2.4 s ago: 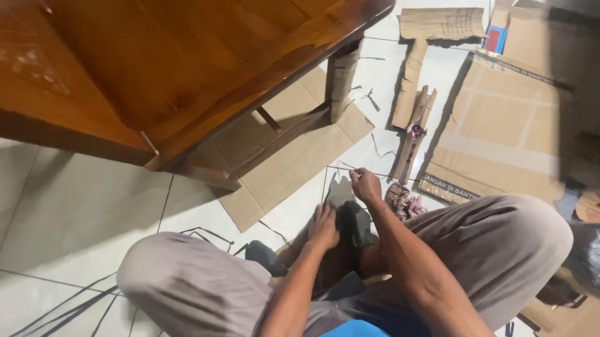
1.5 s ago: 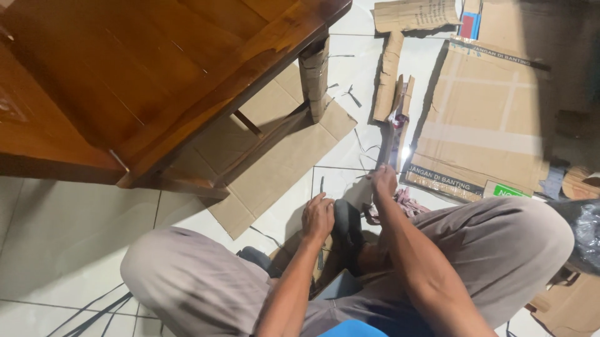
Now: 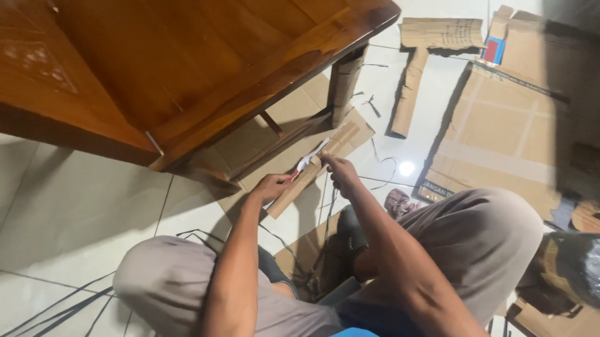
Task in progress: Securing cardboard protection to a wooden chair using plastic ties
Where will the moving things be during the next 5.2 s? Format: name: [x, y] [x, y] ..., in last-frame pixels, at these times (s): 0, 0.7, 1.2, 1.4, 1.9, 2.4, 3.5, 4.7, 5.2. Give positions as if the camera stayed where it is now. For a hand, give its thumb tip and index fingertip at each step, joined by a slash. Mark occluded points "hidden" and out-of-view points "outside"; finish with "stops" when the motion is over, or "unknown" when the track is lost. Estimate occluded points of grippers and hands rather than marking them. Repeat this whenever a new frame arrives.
folded cardboard strip with printed inside: [314, 167] [290, 162] [286, 162] [282, 156] [276, 156] [276, 157] [270, 158] [276, 148] [277, 147]
short black plastic tie: hidden [312, 187] [312, 185] [309, 180] [305, 174] [304, 175] [298, 181] hidden hidden
left hand: [293, 184]/[294, 178] [275, 168]/[277, 166] [274, 172]/[272, 165] [271, 169]/[268, 158] [272, 180]/[266, 169] [262, 177]/[265, 176] [250, 174]/[254, 171] [266, 165]/[255, 144] [267, 164]/[257, 144]
right hand: [322, 151]/[323, 162] [304, 157]/[304, 162] [295, 152]/[303, 154] [291, 148]/[297, 152] [286, 142]/[288, 152] [294, 150]/[293, 151] [297, 157]/[297, 152] [290, 134]/[294, 144] [322, 115]/[317, 119]

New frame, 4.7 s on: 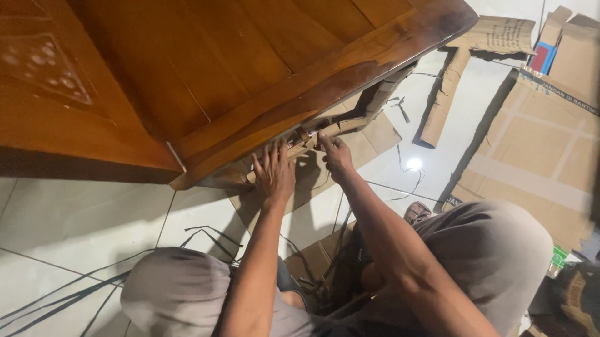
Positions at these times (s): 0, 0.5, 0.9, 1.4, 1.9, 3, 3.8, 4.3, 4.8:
short black plastic tie: hidden hidden hidden hidden hidden [344, 159] [349, 159] [350, 155] [362, 155]
left hand: [292, 162]/[284, 139] [292, 161]/[284, 139] [294, 160]/[284, 140] [298, 145]/[285, 153] [298, 142]/[291, 156] [331, 139]/[333, 126] [338, 144]/[337, 129] [342, 136]/[335, 133] [349, 132]/[340, 127]
right hand: [321, 132]/[323, 141] [357, 114]/[349, 116] [346, 112]/[347, 117] [342, 108]/[339, 116] [348, 118]/[349, 120] [342, 122]/[344, 128] [347, 124]/[350, 126] [357, 136]/[348, 146] [373, 159]/[370, 157]

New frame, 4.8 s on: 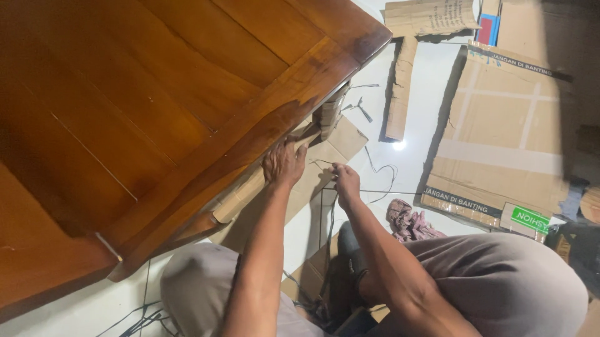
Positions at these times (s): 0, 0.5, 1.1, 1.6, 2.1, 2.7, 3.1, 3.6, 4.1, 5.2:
short black plastic tie: [325, 164] [316, 158] [308, 160] [308, 152] [309, 145] stops
right hand: [337, 166]/[333, 164] [320, 149]/[319, 147] [309, 142]/[312, 139] [306, 143]/[302, 139] [308, 143]/[309, 145] [310, 126]/[310, 129] [322, 140]/[319, 144] [307, 150]/[309, 149] [307, 152]/[309, 151] [311, 147]/[312, 146]

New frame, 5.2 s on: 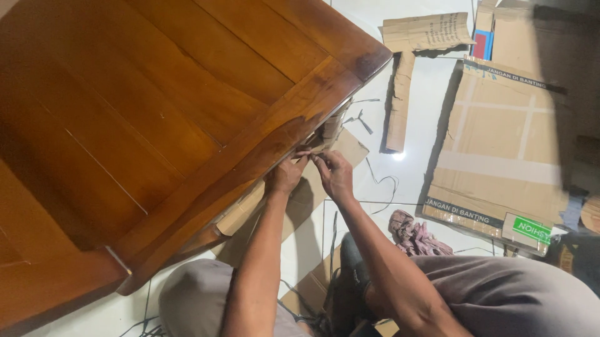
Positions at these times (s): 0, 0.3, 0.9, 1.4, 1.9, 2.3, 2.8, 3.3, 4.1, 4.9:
left hand: [307, 161]/[303, 160] [301, 162]/[303, 159] [305, 157]/[296, 155] [314, 161]/[302, 152] [301, 154]/[303, 145] [290, 157]/[293, 155] [294, 154]/[297, 150] [301, 151]/[304, 143] [307, 154]/[302, 151] [305, 158]/[294, 153]

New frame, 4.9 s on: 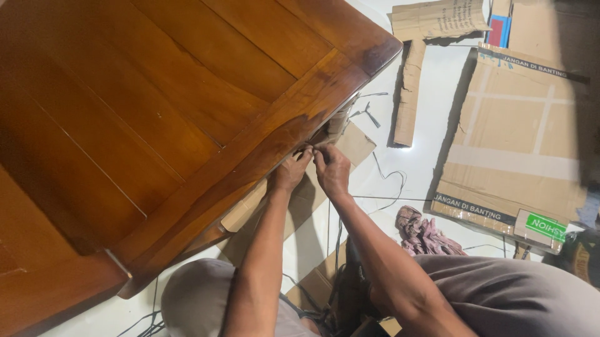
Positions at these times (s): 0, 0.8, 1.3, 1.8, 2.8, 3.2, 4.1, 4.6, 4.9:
short black plastic tie: [312, 149] [314, 154] [313, 156] [311, 158] [306, 160] stops
short black plastic tie: [339, 233] [339, 233] [339, 233] [339, 233] [339, 233] [339, 233] [339, 233] [339, 233] [330, 286]
left hand: [310, 156]/[299, 151] [313, 159]/[298, 155] [309, 158]/[299, 152] [306, 153]/[291, 150] [306, 151]/[304, 150] [318, 192]/[324, 182] [306, 230]/[306, 220] [304, 234]/[304, 225] [302, 236]/[302, 226]
right hand: [317, 152]/[314, 148] [315, 155]/[315, 153] [315, 163]/[315, 163] [314, 172]/[314, 173] [324, 217]/[324, 219] [340, 231]/[341, 230] [331, 232]/[331, 228] [329, 246]/[325, 227] [329, 240]/[329, 231]

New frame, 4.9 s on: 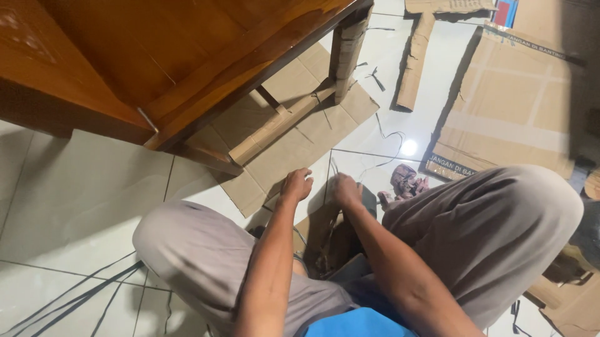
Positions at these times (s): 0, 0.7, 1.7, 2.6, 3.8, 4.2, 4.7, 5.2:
short black plastic tie: [336, 174] [329, 154] [290, 156] [257, 137] [267, 134] [268, 134] [262, 124] [259, 118]
left hand: [310, 179]/[310, 173] [330, 171]/[329, 163] [267, 136]/[267, 125] [266, 134]/[264, 126] [265, 123]/[266, 122] [272, 129]/[272, 128] stops
right hand: [334, 187]/[335, 182] [335, 147]/[340, 135] [293, 158]/[290, 159] [265, 125]/[267, 124] [278, 141]/[277, 141] [283, 145]/[281, 145] [279, 141]/[277, 130] [272, 136]/[267, 129]

